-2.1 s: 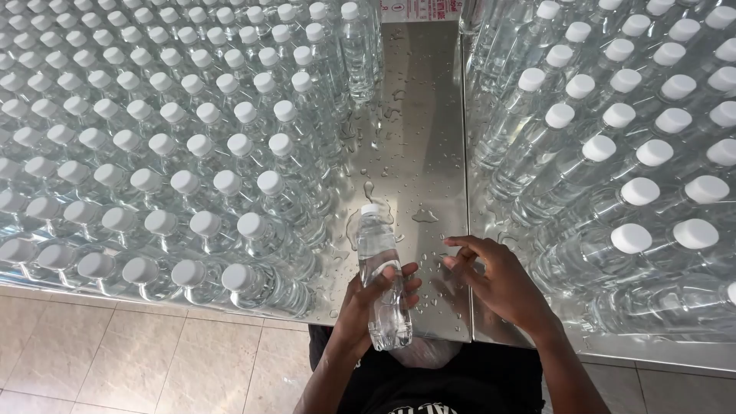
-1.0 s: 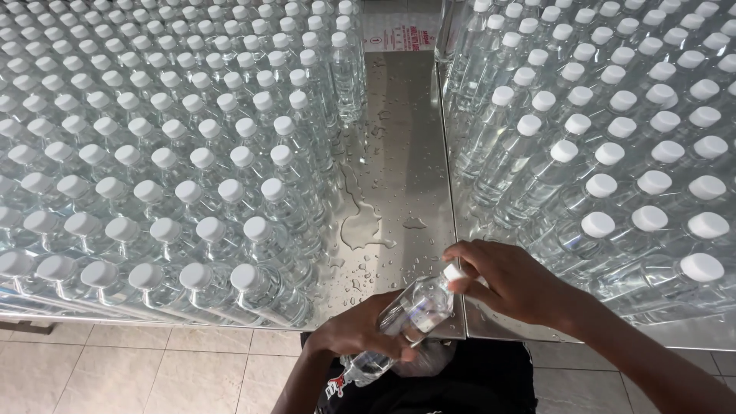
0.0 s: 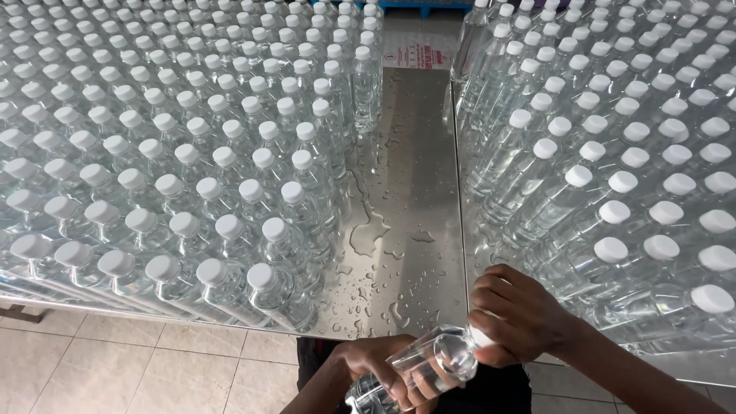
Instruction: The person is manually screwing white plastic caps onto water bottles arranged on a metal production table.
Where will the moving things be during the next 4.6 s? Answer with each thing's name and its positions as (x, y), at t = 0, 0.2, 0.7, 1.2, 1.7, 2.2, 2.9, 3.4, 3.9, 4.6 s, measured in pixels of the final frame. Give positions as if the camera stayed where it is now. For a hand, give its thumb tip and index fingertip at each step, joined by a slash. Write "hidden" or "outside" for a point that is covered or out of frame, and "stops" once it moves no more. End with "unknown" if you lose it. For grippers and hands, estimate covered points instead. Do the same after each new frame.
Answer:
clear water bottle with white cap: (416, 370) (421, 381) (425, 334) (432, 280) (396, 202) (369, 110) stops
clear water bottle with white cap: (496, 156) (496, 156) (496, 156) (496, 156) (496, 156) (496, 156) (496, 156) (503, 165) (456, 190) (405, 287)
left hand: (398, 395)/(442, 388) (405, 393)/(471, 381) (441, 367)/(429, 307) (429, 303)/(414, 247) (415, 260)/(364, 204) (372, 293)/(360, 267) (371, 291)/(364, 273) (405, 308)/(403, 287) (413, 300)/(398, 265) (410, 274)/(421, 269)
right hand: (480, 360)/(477, 323) (490, 362)/(488, 334) (472, 279)/(490, 294) (494, 220)/(481, 279) (387, 205)/(409, 181) (359, 120)/(387, 98) (369, 144)/(385, 113) (499, 117)/(524, 116) (445, 165)/(463, 160) (451, 264)/(446, 242)

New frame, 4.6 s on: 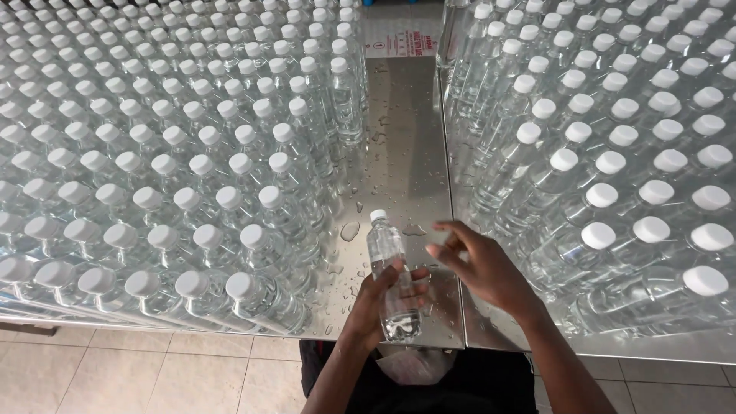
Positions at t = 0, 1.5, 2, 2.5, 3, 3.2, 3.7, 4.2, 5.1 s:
clear water bottle with white cap: (392, 278) (392, 298) (412, 337) (428, 327) (414, 334) (422, 334) (412, 351) (421, 376) (410, 313)
left hand: (395, 266)/(407, 259) (414, 325)/(407, 273) (422, 379)/(437, 314) (433, 365)/(436, 313) (422, 375)/(438, 304) (428, 377)/(438, 321) (410, 390)/(442, 336) (398, 405)/(447, 378) (392, 332)/(402, 288)
right hand: (434, 254)/(429, 231) (457, 275)/(451, 244) (465, 315)/(450, 296) (457, 282)/(512, 306) (465, 317)/(453, 292) (458, 294)/(493, 309) (464, 343)/(478, 318) (478, 383)/(473, 332) (460, 276)/(468, 278)

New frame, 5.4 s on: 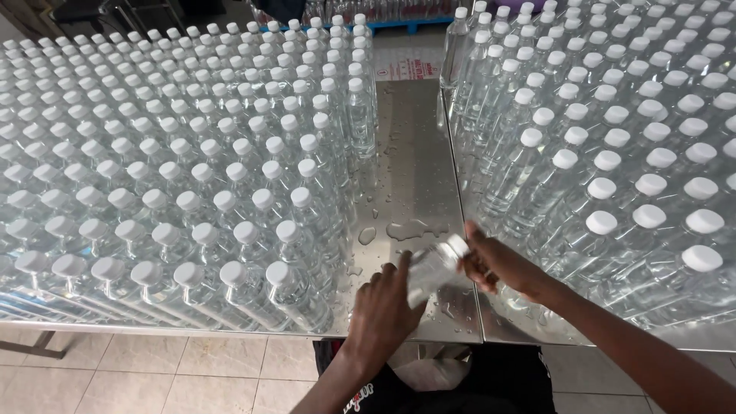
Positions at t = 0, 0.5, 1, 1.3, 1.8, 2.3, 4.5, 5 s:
clear water bottle with white cap: (428, 274) (394, 217) (362, 147) (358, 137) stops
left hand: (417, 302)/(411, 258) (424, 257)/(366, 204) (391, 285)/(352, 255) (398, 287)/(369, 258) (391, 286)/(364, 259) (439, 297)/(420, 263) unknown
right hand: (475, 224)/(463, 281) (392, 231)/(409, 203) (353, 153)/(373, 139) (351, 144)/(369, 121) (390, 213)/(399, 177) (562, 232)/(598, 225) unknown

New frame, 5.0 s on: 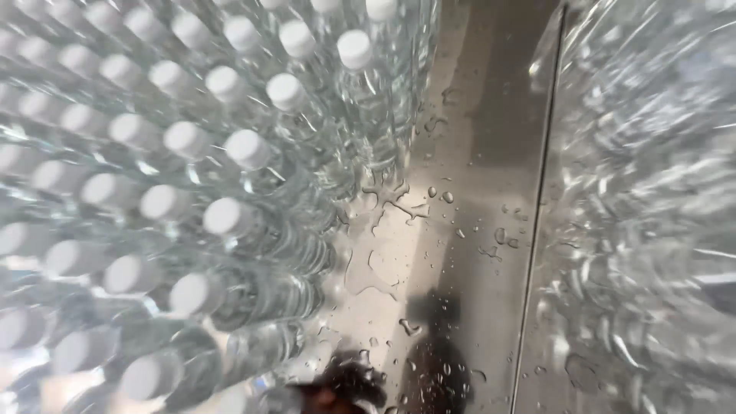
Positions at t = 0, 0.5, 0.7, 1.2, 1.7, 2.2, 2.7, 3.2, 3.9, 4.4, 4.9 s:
clear water bottle with white cap: hidden (368, 393) (367, 387) (377, 382) outside outside outside outside outside outside (452, 370)

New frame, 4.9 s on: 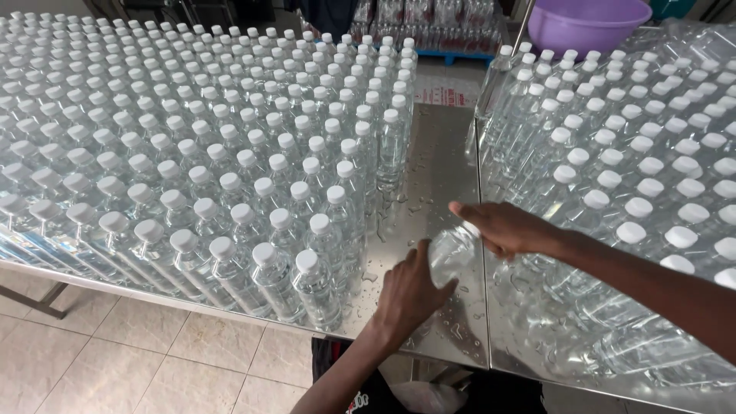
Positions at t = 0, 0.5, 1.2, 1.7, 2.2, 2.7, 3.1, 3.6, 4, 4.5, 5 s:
clear water bottle with white cap: (446, 258) (400, 184) (386, 172) stops
clear water bottle with white cap: hidden hidden hidden (665, 360) (612, 368) (420, 321) (430, 308) (420, 299) (422, 290) (447, 311) (465, 338)
left hand: (457, 290)/(432, 250) (429, 283)/(391, 239) (426, 311)/(404, 270) outside/(619, 336) (634, 407)/(590, 337) (432, 326)/(431, 308) (431, 301)/(445, 304) (422, 295)/(435, 296) (434, 293)/(436, 285) (466, 342)/(449, 300) (464, 375)/(456, 333)
right hand: (458, 208)/(464, 229) (389, 154)/(404, 152) (446, 150)/(451, 130) (594, 128)/(609, 123) (646, 251)/(646, 237) (450, 261)/(456, 240) (522, 320)/(519, 314) (529, 328)/(525, 320) (526, 326)/(524, 321) (508, 299)/(496, 257) (511, 331)/(536, 335)

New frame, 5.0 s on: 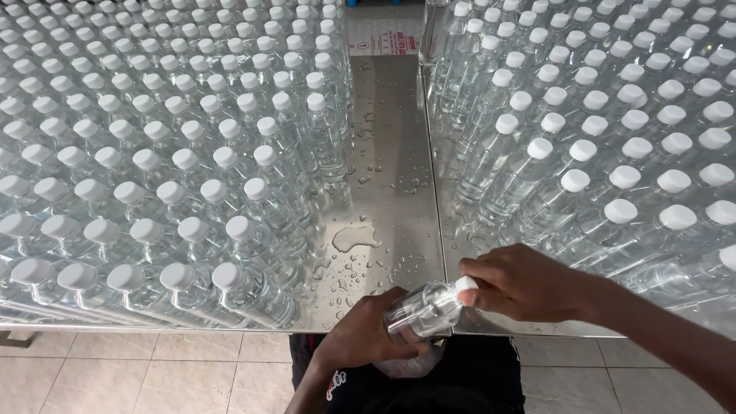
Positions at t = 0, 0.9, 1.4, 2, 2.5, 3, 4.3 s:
clear water bottle with white cap: (421, 314) (425, 316) (422, 374) (402, 307) (380, 252) (334, 198) (314, 174)
left hand: (424, 350)/(415, 306) (426, 355)/(416, 322) (400, 404)/(447, 397) (408, 346)/(389, 303) (388, 285)/(359, 243) (365, 261)/(306, 224) (415, 333)/(416, 309)
right hand: (465, 300)/(491, 297) (464, 290)/(490, 293) (479, 381)/(474, 322) (433, 246)/(460, 263) (398, 213)/(398, 213) (317, 191)/(329, 143) (370, 218)/(365, 193)

